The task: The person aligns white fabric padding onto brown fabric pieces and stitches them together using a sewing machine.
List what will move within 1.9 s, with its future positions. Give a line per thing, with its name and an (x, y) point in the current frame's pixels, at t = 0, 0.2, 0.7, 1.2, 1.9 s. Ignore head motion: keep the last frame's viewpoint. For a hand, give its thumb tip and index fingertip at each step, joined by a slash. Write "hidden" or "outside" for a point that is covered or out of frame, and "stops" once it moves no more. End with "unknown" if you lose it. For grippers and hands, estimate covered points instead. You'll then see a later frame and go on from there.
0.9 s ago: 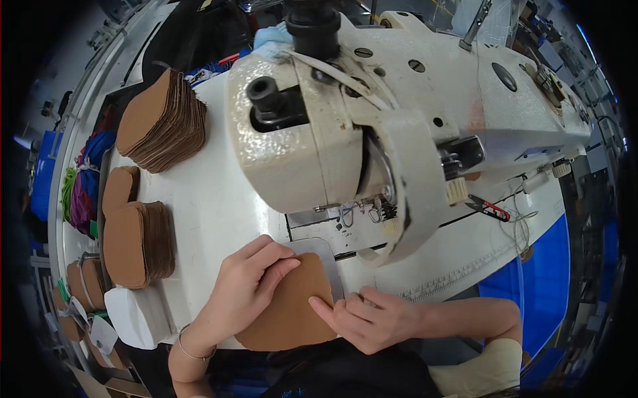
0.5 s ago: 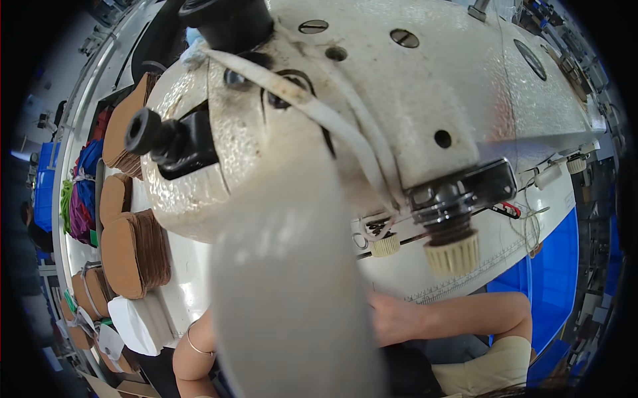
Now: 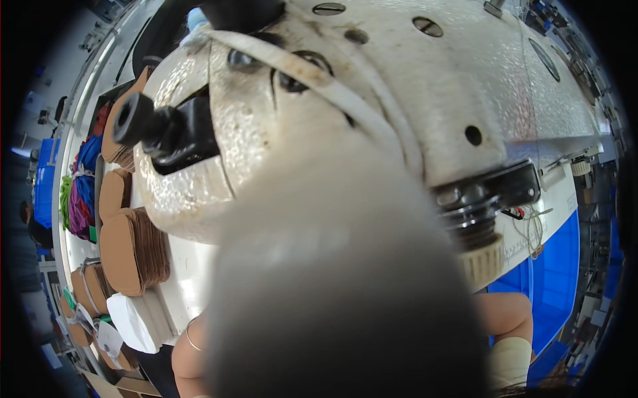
brown fabric piece with white padding: (284, 303) (284, 302) (304, 271) (310, 265) (319, 257)
left hand: (296, 257)/(289, 249) (289, 262)/(290, 242) (301, 249)/(310, 225) (286, 239)/(296, 221) (296, 272)/(309, 254)
right hand: (347, 314)/(333, 288) (342, 313)/(329, 286) (349, 273)/(345, 256) (343, 273)/(338, 265) (361, 282)/(334, 263)

